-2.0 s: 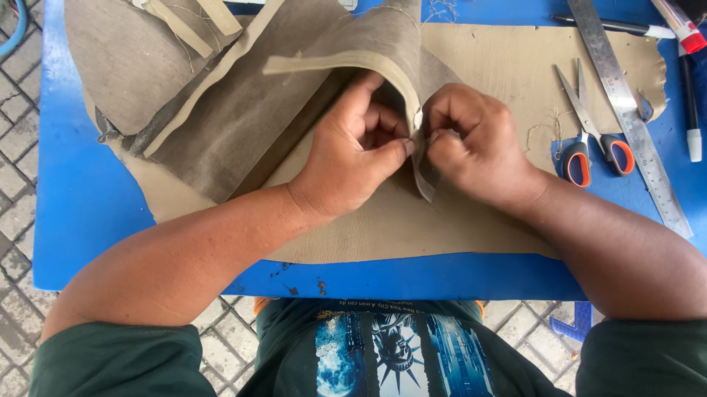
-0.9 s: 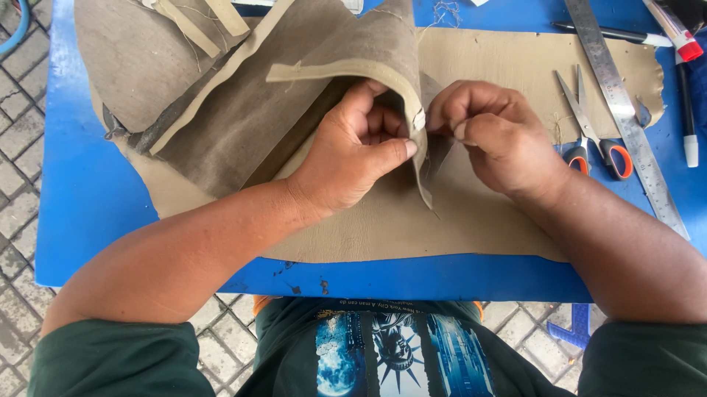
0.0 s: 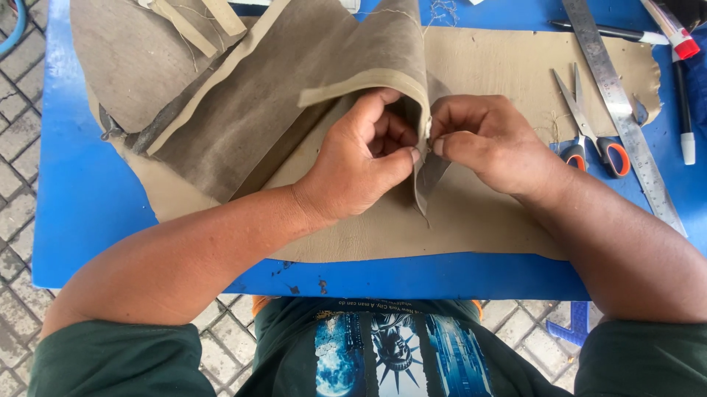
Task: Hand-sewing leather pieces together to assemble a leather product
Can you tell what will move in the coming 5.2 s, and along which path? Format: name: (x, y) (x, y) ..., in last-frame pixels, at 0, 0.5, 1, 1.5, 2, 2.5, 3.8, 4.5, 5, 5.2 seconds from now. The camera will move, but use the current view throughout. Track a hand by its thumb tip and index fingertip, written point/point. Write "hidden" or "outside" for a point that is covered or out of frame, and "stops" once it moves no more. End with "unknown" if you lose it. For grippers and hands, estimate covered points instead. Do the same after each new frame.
grey-brown leather piece with folded tan edge: (407, 72) (417, 81) (424, 85) (426, 92) (425, 91) (425, 89) (419, 86) (419, 82) (451, 94) (442, 122)
left hand: (416, 153)/(406, 97) (410, 142)/(402, 81) (411, 151)/(410, 89) (407, 147)/(411, 90) (407, 144)/(405, 89) (406, 142)/(405, 84) (406, 144)/(401, 79) (363, 80)/(363, 97) (392, 102)/outside (406, 122)/(373, 133)
right hand: (441, 148)/(434, 148) (456, 117)/(448, 119) (439, 132)/(432, 135) (465, 107)/(458, 107) (440, 118)/(453, 116) (437, 123)/(446, 115) (427, 123)/(446, 106) (408, 157)/(436, 117) (478, 105)/(472, 92) (471, 128)/(458, 102)

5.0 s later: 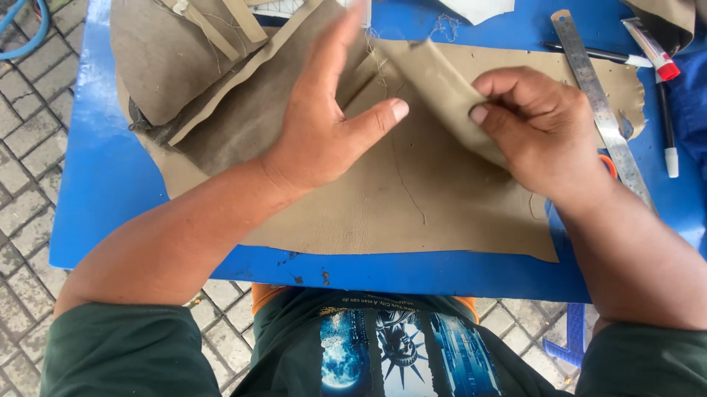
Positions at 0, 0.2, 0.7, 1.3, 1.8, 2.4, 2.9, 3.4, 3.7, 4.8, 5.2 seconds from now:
grey-brown leather piece with folded tan edge: (453, 99) (443, 121) (426, 143) (423, 155) (414, 160) (425, 157) (429, 158) (423, 155) (428, 153) (425, 154) (441, 113)
left hand: (399, 101)/(359, 6) (412, 118)/(381, 127) (401, 122)/(355, 138) (407, 134)/(364, 146) (408, 144)/(371, 153) (410, 147)/(375, 157) (422, 148)/(378, 156) (410, 150)/(375, 156) (414, 155)/(376, 164) (404, 144)/(369, 153) (432, 172)/(420, 158)
right hand: (477, 110)/(472, 98) (470, 131)/(459, 107) (450, 129)/(452, 124) (436, 126)/(425, 125) (437, 125)/(432, 138) (435, 135)/(437, 143) (461, 144)/(458, 144) (430, 145)/(438, 142) (450, 148)/(455, 155) (434, 173)/(434, 131) (462, 128)/(466, 144)

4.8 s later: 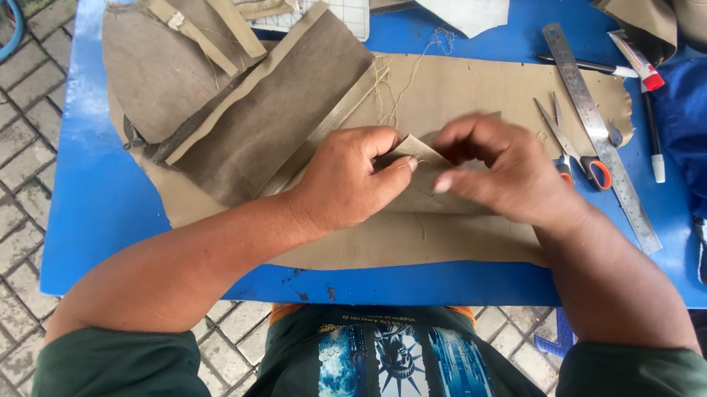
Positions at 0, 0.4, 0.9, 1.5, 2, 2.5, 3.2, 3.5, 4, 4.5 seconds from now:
grey-brown leather piece with folded tan edge: (429, 171) (445, 132) (442, 132) (439, 140) (435, 134) (432, 140) (433, 127) (432, 126) (432, 131) (433, 132)
left hand: (407, 161)/(372, 172) (441, 194)/(426, 177) (417, 166)/(380, 179) (415, 168)/(371, 182) (417, 186)/(389, 192) (423, 166)/(377, 182) (426, 169)/(411, 170) (424, 166)/(433, 170) (421, 165)/(401, 181) (417, 179)/(391, 188)
right hand: (438, 190)/(435, 147) (464, 146)/(470, 162) (441, 160)/(438, 159) (472, 147)/(463, 154) (449, 168)/(440, 176) (465, 158)/(459, 161) (424, 168)/(435, 165) (416, 178)/(435, 153) (439, 156)/(432, 150) (434, 167)/(435, 174)

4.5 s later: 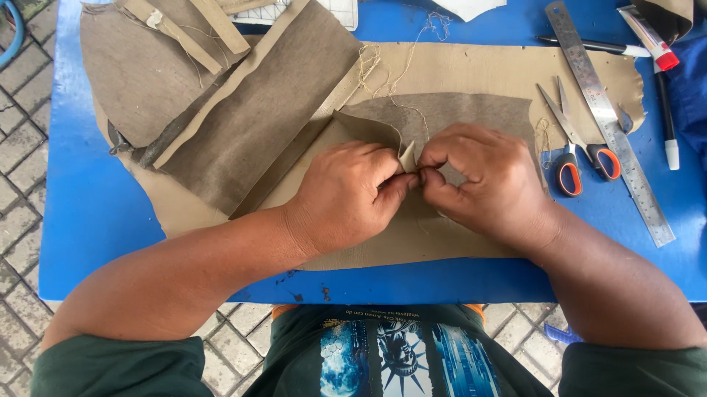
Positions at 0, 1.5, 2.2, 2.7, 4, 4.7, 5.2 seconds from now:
grey-brown leather piece with folded tan edge: (425, 127) (418, 126) (418, 122) (427, 122) (411, 128) (414, 120) (411, 121)
left hand: (410, 176)/(383, 186) (384, 137)/(369, 170) (394, 150)/(359, 177) (412, 168)/(379, 183) (390, 133)/(392, 152) (416, 154)/(411, 145) (398, 156)/(380, 179)
right hand: (427, 164)/(428, 170) (414, 164)/(425, 141) (422, 159)/(421, 151) (435, 158)/(432, 162) (416, 135)/(413, 128) (417, 134)/(422, 127) (423, 147)/(420, 148)

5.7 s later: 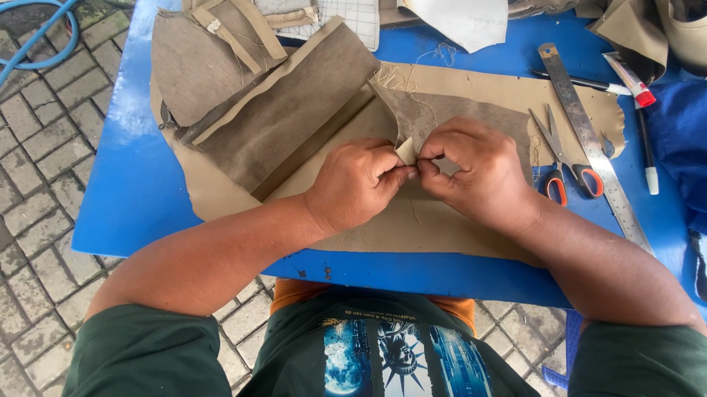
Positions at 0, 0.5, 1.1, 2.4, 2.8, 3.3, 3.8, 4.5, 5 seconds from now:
left hand: (411, 166)/(395, 172) (411, 158)/(400, 172) (404, 172)/(396, 175) (411, 161)/(401, 175) (410, 161)/(398, 172) (408, 164)/(398, 170) (407, 160)/(395, 170) (401, 145)/(392, 167) (400, 159)/(386, 177)
right hand: (424, 151)/(427, 160) (425, 149)/(426, 153) (426, 155)/(428, 161) (436, 152)/(433, 154) (436, 152)/(435, 157) (429, 154)/(431, 158) (422, 159)/(425, 142) (421, 150)/(431, 131) (419, 158)/(431, 148)

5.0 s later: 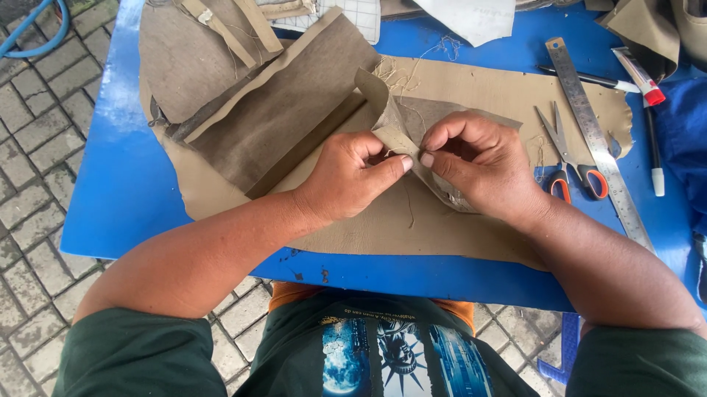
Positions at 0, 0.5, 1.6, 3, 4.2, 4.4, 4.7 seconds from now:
left hand: (401, 160)/(386, 178) (408, 172)/(392, 173) (400, 177)/(392, 181) (407, 160)/(381, 181) (406, 162)/(385, 188) (400, 156)/(379, 180) (404, 164)/(382, 186)
right hand: (421, 159)/(434, 149) (415, 160)/(420, 161) (423, 160)/(423, 165) (432, 164)/(432, 161) (448, 152)/(444, 156) (443, 150)/(444, 148) (428, 158)/(431, 165)

